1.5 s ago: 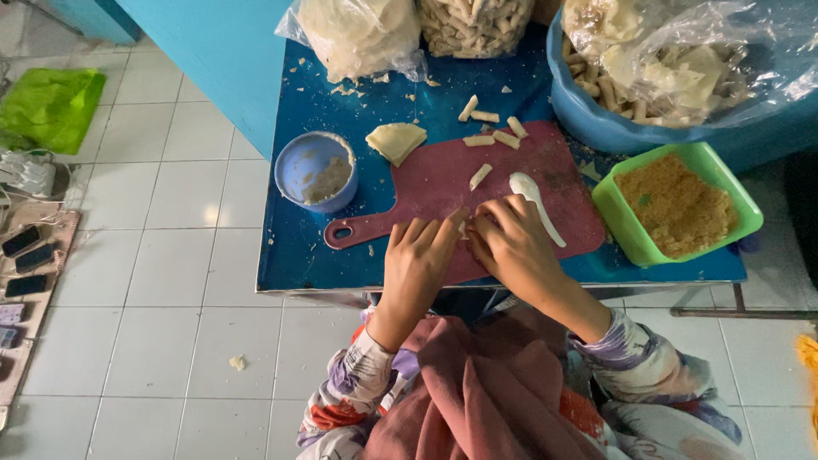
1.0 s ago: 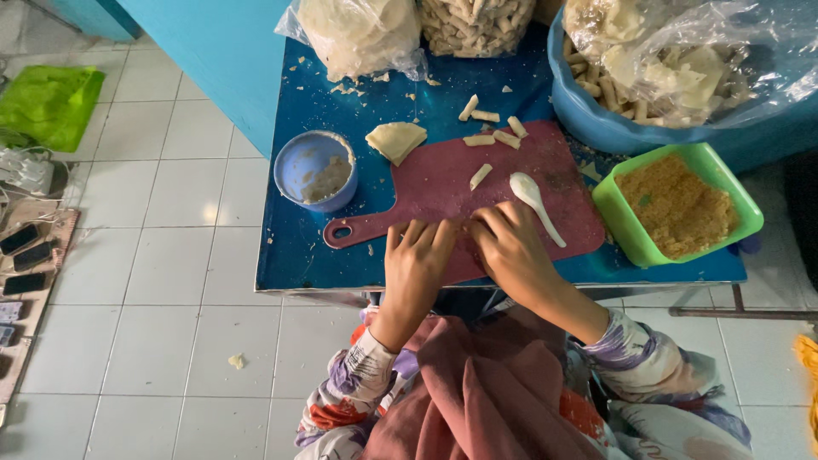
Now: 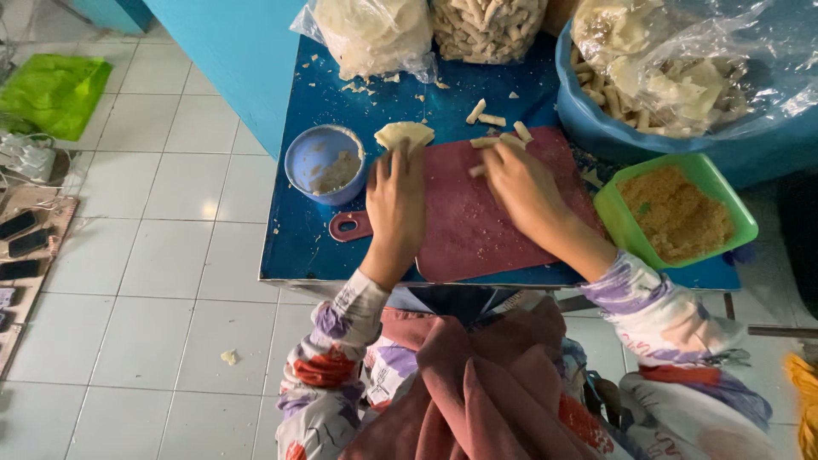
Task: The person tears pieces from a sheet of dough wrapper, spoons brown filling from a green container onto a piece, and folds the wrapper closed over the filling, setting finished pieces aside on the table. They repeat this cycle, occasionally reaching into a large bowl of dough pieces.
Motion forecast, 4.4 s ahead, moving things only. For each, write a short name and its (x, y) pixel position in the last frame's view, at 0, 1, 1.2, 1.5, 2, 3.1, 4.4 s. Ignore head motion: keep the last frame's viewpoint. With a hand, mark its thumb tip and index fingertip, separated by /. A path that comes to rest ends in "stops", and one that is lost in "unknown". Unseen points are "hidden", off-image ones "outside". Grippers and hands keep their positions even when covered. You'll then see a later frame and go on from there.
stack of triangular dough wrappers: (404, 135) (404, 212) (412, 217) (434, 217) (401, 221) stops
small dough roll: (481, 193) (519, 133) stops
small dough roll: (478, 170) (493, 147) stops
small dough roll: (511, 141) (506, 112) stops
small dough roll: (483, 142) (467, 129) stops
left hand: (418, 175)/(418, 142) (402, 198)/(394, 176) (403, 213)/(375, 179) (415, 217)/(407, 189) (389, 217)/(376, 196) (413, 241)/(406, 209) (409, 243)/(405, 228)
right hand: (495, 170)/(488, 155) (511, 221)/(509, 193) (514, 226)/(510, 199) (523, 229)/(517, 206) (520, 235)/(513, 211) (512, 243)/(507, 219) (444, 253)/(433, 233)

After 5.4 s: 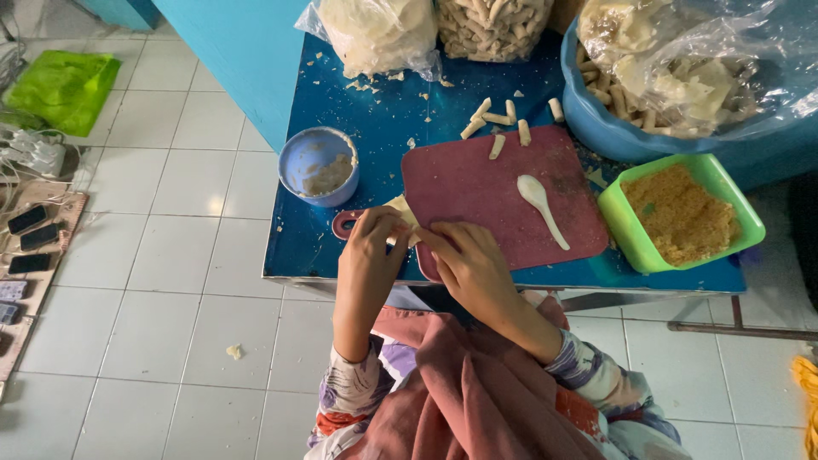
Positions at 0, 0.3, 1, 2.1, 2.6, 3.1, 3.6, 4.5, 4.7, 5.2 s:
single triangular dough wrapper: hidden hidden (363, 225) (463, 234) (514, 213) (487, 215) (497, 216) stops
single triangular dough wrapper: hidden hidden hidden (454, 223) (420, 230) (395, 220) hidden hidden hidden hidden
white plastic spoon: (541, 206) (541, 206) (541, 206) (541, 206) (541, 206) (541, 206) (538, 200) (527, 195) (518, 190) (552, 164)
left hand: (405, 232)/(402, 227) (397, 226)/(394, 221) (335, 220)/(342, 216) (472, 253)/(459, 234) (393, 224)/(401, 224) (373, 215)/(365, 214) (477, 248)/(486, 224) (470, 250)/(482, 223) (469, 248)/(480, 223) (473, 243)/(481, 224)
right hand: (437, 254)/(421, 229) (434, 255)/(418, 231) (436, 252)/(421, 229) (479, 249)/(478, 236) (552, 200)/(543, 193) (488, 233)/(491, 223) (537, 216)/(545, 193) (550, 208)/(521, 196) (546, 204)/(516, 194) (569, 183)/(557, 170)

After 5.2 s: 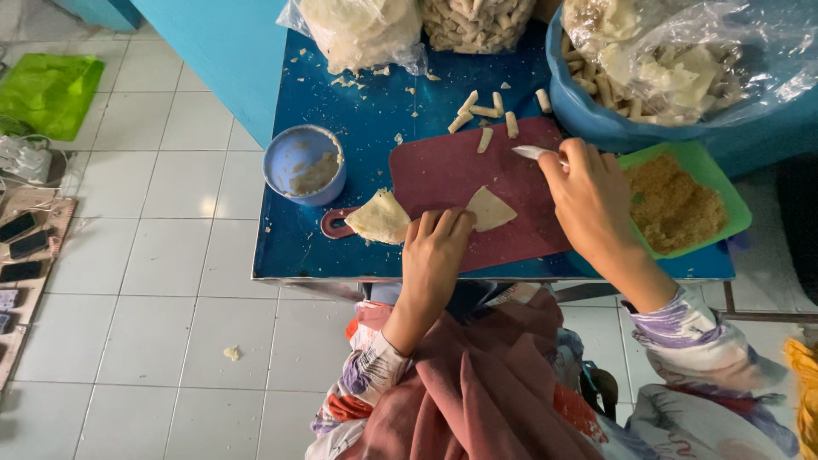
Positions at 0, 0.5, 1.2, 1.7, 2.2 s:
single triangular dough wrapper: (488, 210) (483, 216) (476, 224) stops
white plastic spoon: (541, 156) (522, 179) stops
left hand: (464, 238)/(472, 218) (454, 239)/(460, 218) (457, 235)/(445, 227) stops
right hand: (559, 174)/(546, 162) (610, 190)/(623, 195) (621, 204)/(623, 196) (607, 186)/(612, 184) (478, 229)/(473, 221)

